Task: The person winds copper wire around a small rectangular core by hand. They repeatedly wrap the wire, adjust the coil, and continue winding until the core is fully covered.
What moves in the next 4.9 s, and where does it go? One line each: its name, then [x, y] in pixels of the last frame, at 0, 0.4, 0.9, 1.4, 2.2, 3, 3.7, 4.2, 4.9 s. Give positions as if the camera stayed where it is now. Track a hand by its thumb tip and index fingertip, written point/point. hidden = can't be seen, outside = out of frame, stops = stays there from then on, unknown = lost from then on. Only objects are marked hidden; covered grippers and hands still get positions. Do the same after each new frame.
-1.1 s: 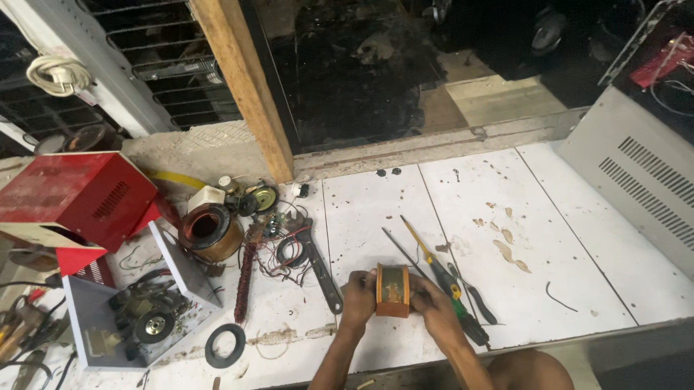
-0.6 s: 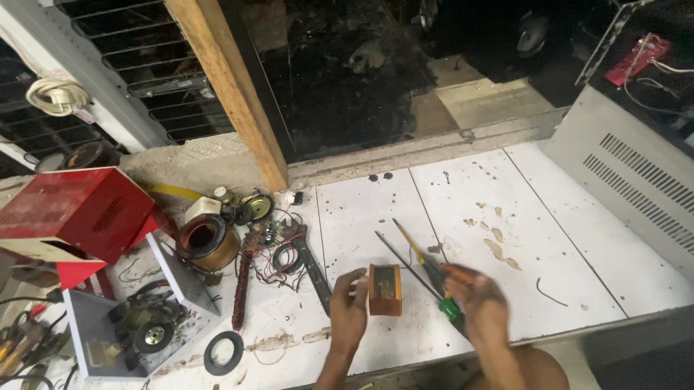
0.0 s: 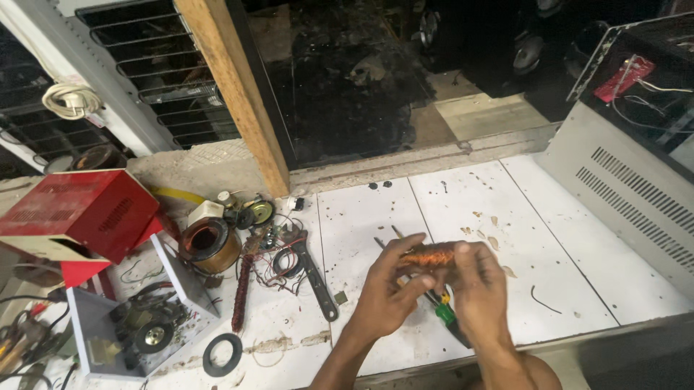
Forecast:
small bundle of copper wire: [429, 257] [408, 270] [374, 278] [372, 293] [369, 312] [454, 295] [551, 276] [443, 272] [382, 290]
left hand: [432, 277]/[424, 235] [389, 258]/[392, 259] [361, 263]/[366, 277] [363, 287]/[366, 287] [366, 306]/[374, 309] [386, 305]/[388, 310] [391, 309]/[389, 300] [425, 298]/[417, 255] [381, 297]/[380, 273]
right hand: [462, 248]/[449, 260] [407, 279]/[414, 239] [379, 276]/[373, 260] [370, 276]/[367, 271] [421, 264]/[417, 260] [410, 304]/[404, 279] [568, 271]/[563, 263] [462, 253]/[449, 260] [402, 268]/[396, 290]

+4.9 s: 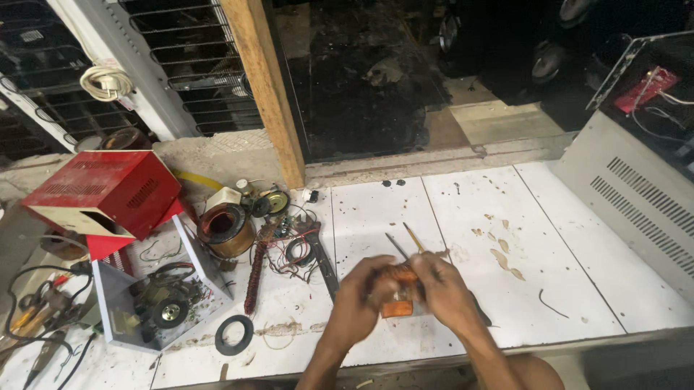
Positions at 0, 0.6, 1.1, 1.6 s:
small bundle of copper wire: [395, 278] [386, 285] [382, 283] [362, 293]
left hand: [394, 284]/[393, 261] [364, 269]/[373, 284] [366, 272]/[374, 284] [365, 290]/[364, 294]
right hand: [415, 258]/[408, 280] [390, 291]/[382, 273] [392, 296]/[377, 274] [409, 264]/[406, 258]

